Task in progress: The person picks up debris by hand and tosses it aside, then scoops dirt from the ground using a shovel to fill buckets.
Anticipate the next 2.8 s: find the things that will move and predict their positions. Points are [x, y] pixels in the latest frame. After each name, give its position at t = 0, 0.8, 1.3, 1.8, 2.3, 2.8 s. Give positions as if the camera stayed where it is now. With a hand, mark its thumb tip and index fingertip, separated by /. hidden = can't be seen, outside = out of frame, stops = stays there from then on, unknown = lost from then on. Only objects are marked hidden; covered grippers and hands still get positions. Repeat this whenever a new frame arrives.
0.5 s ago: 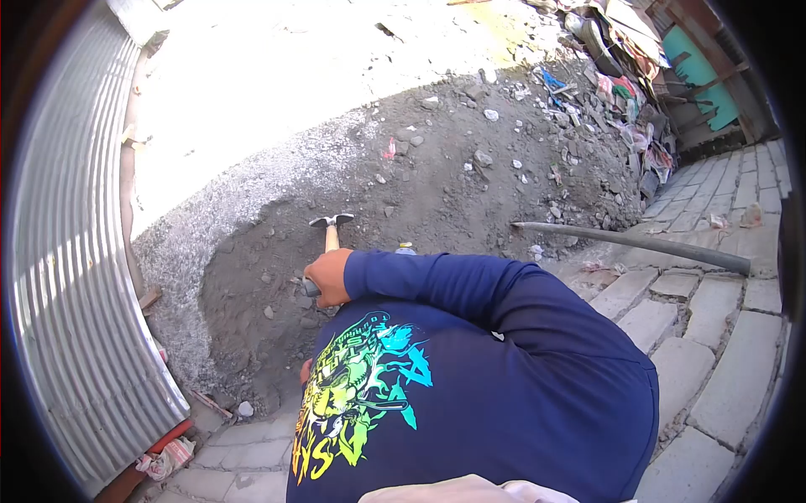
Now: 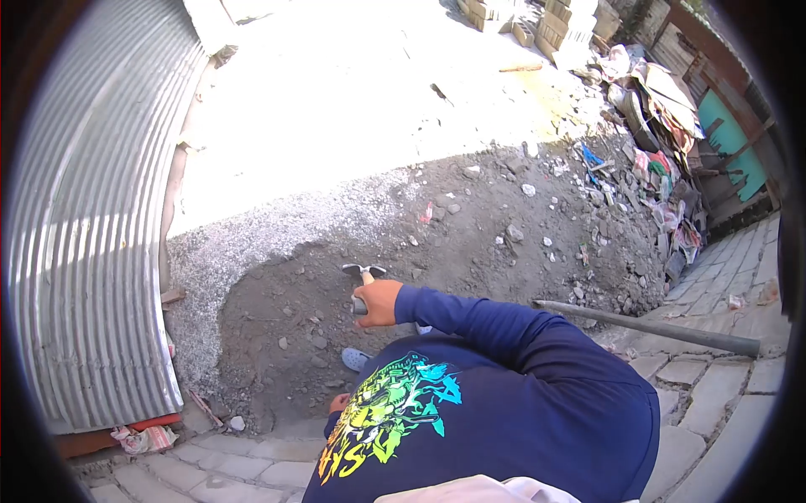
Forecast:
shovel with wooden shaft and grey grip: [366, 278] [374, 283] [360, 295] [327, 325] [307, 324] [291, 334]
left hand: [351, 394]/[349, 393] [342, 386]/[340, 384] [332, 384]/[331, 381] [318, 402]/[318, 400] [307, 405]/[308, 402] [307, 402]/[308, 401]
right hand: [362, 325]/[367, 306] [370, 327]/[373, 308] [349, 343]/[356, 326] [326, 366]/[337, 348] [314, 338]/[327, 326] [292, 353]/[303, 339]

